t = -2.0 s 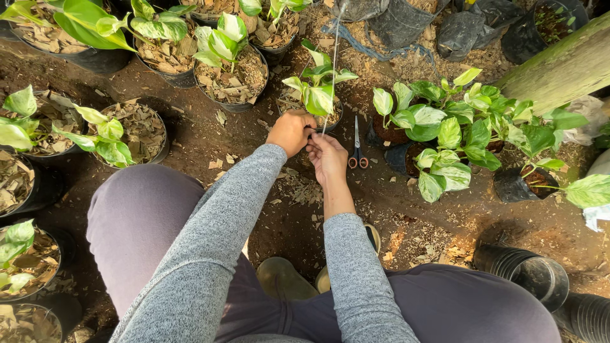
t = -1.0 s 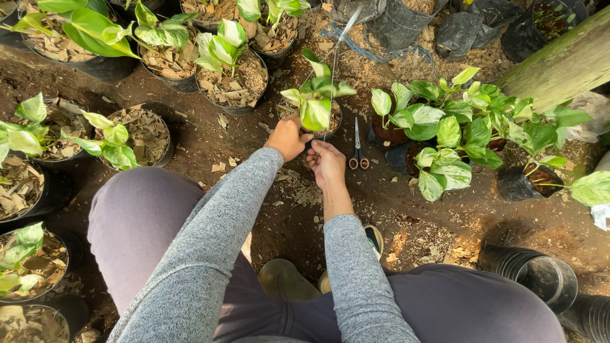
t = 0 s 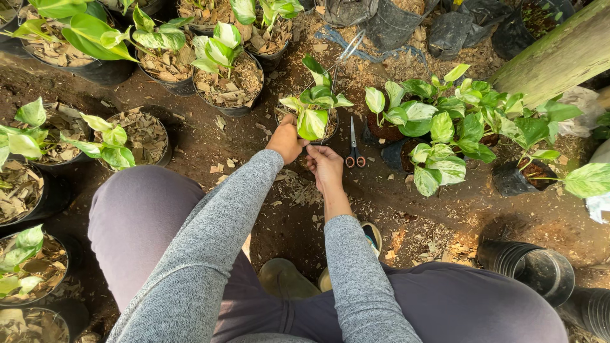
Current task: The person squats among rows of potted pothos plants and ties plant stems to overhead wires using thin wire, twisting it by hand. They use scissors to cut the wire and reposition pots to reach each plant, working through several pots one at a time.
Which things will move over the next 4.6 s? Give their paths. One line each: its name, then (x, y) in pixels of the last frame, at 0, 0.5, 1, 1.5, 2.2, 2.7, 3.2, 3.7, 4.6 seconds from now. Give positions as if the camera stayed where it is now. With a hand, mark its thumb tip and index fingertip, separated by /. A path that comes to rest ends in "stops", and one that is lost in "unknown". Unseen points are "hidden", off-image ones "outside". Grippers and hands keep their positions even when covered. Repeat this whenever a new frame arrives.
thin wire hanger with hook: (336, 69) (326, 72) (327, 73) (325, 77) (327, 62) (334, 69) (333, 67) (329, 65) (325, 61)
left hand: (306, 141)/(304, 130) (307, 140)/(307, 124) (307, 143)/(305, 125) (306, 141)/(301, 121) (301, 154)/(308, 142) (301, 153)/(309, 144) (305, 153)/(310, 142) (303, 154)/(306, 140) (303, 154)/(299, 142)
right hand: (309, 144)/(311, 147) (304, 144)/(308, 149) (308, 152)/(308, 152) (306, 150)/(307, 149) (308, 149)/(309, 150) (309, 158)/(306, 154) stops

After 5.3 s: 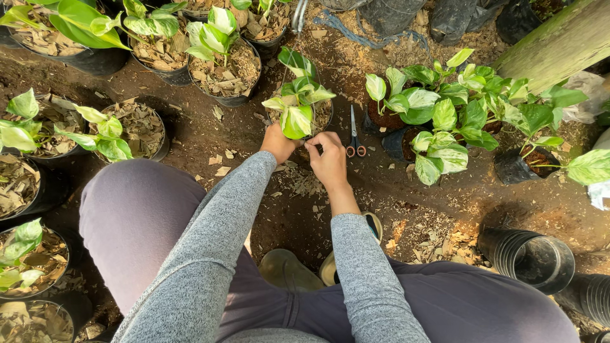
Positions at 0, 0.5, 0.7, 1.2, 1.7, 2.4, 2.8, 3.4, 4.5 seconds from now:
thin wire hanger with hook: (294, 40) (320, 44) (325, 41) (329, 45) (323, 44) (310, 60) (309, 61) (306, 67) (313, 76)
left hand: (301, 144)/(298, 129) (300, 149)/(303, 137) (299, 149)/(302, 140) (297, 149)/(301, 144) (299, 155)/(302, 145) (304, 152)/(304, 146) (304, 148)/(303, 142) (299, 147)/(294, 143) (302, 149)/(293, 144)
right hand: (308, 145)/(313, 143) (312, 139)/(316, 137) (313, 135)/(315, 135) (302, 133)/(303, 124) (297, 134)/(301, 129) (307, 142)/(311, 133) (322, 153)/(319, 139) (306, 155)/(314, 148) (311, 152)/(320, 148)

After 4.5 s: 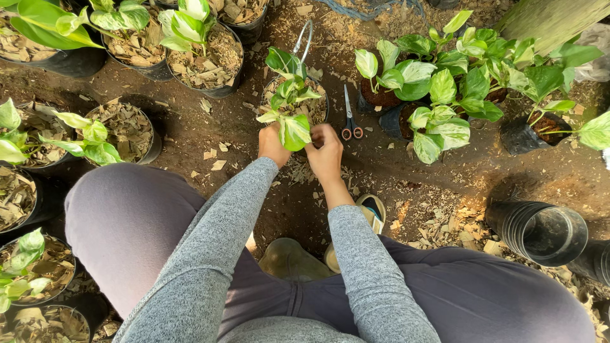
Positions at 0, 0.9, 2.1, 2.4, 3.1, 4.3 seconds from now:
thin wire hanger with hook: (300, 57) (286, 47) (293, 41) (294, 38) (290, 46) (286, 52)
left hand: (296, 136)/(286, 131) (297, 135)/(295, 128) (294, 142)/(296, 132) (297, 141)/(299, 133) (295, 144)/(299, 133) (282, 102)/(271, 91)
right hand: (306, 139)/(314, 133) (305, 150)/(314, 140) (306, 149)/(307, 145) (307, 147)/(308, 146) (308, 151)/(306, 143) (287, 78)/(287, 46)

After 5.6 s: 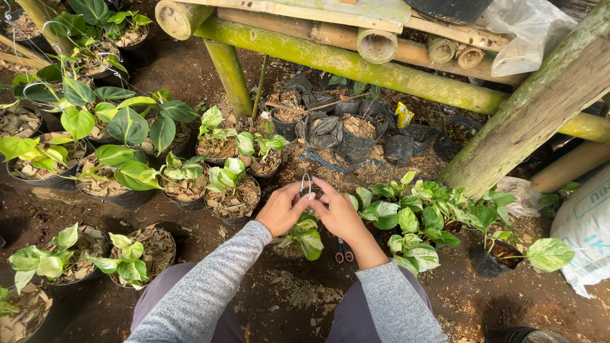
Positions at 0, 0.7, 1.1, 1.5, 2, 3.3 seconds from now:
left hand: (310, 197)/(306, 185) (305, 192)/(305, 182) (308, 194)/(309, 185) (309, 200)/(309, 195) (308, 202)/(302, 187) (319, 190)/(319, 181)
right hand: (312, 203)/(315, 178) (310, 202)/(314, 178) (312, 208)/(314, 182) (311, 213)/(313, 183) (313, 212)/(315, 185) (342, 185)/(341, 186)

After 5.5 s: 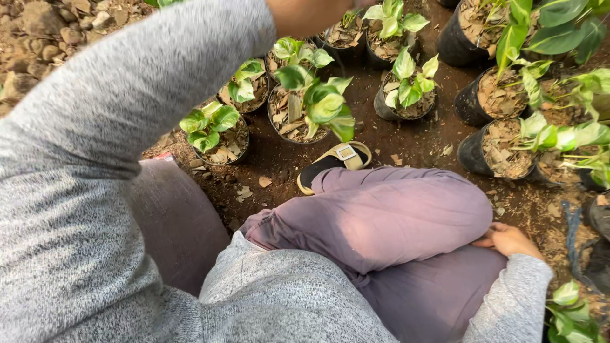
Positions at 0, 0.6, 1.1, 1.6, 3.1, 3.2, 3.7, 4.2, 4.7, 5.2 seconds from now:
small potted variegated pothos: (303, 110) (294, 112) (305, 69) stops
scissors with orange and black handles: (479, 283) (479, 283) (479, 283) (479, 283) (483, 282) (481, 281) (485, 274) (483, 275) (480, 275) (472, 270)
pothos in black pot with wood chips: (406, 94) (406, 94) (406, 94) (406, 94) outside outside (581, 241) (529, 220) (496, 229) (509, 223)
left hand: (346, 26)/(318, 18) (286, 66)/(299, 54) (416, 96)/(411, 73) (388, 123)/(369, 116) (583, 175)/(574, 183) (570, 176)/(565, 181) (554, 167)/(548, 170) (489, 184)/(486, 189) (473, 196)/(474, 190) (482, 178)/(466, 173)
right hand: (487, 230)/(482, 226) (485, 237)/(488, 234) (506, 287)/(510, 280) outside (459, 289)/(473, 287) (458, 283)/(472, 283) (457, 265)/(471, 275) (458, 271)/(472, 281) (460, 274)/(466, 283) (451, 269)/(465, 284)

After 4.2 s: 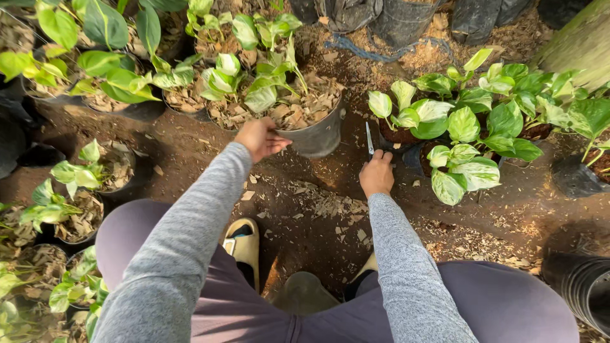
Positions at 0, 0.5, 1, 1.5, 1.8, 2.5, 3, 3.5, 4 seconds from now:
scissors with orange and black handles: (371, 146) (372, 149) (366, 153) (335, 187) (327, 192) (321, 187) (367, 177) (347, 161) (338, 155)
pothos in black pot with wood chips: (305, 112) (321, 128) (313, 121) (313, 121) (313, 121) (313, 121) (312, 118) (309, 122) (305, 122)
left hand: (273, 124)/(278, 128) (292, 130)/(291, 123) (272, 122)/(269, 129) (329, 186)/(321, 188) (319, 186)/(313, 175) (320, 176)/(317, 172) (310, 149)/(319, 141) (307, 140)/(307, 134) (306, 135)/(312, 127)
right hand: (366, 162)/(378, 153) (369, 162)/(380, 159) (363, 168)/(381, 159) (336, 175)/(333, 181) (323, 183)/(320, 186) (324, 196)/(327, 188) (362, 188)/(363, 186) (344, 172)/(339, 167) (336, 163)/(331, 162)

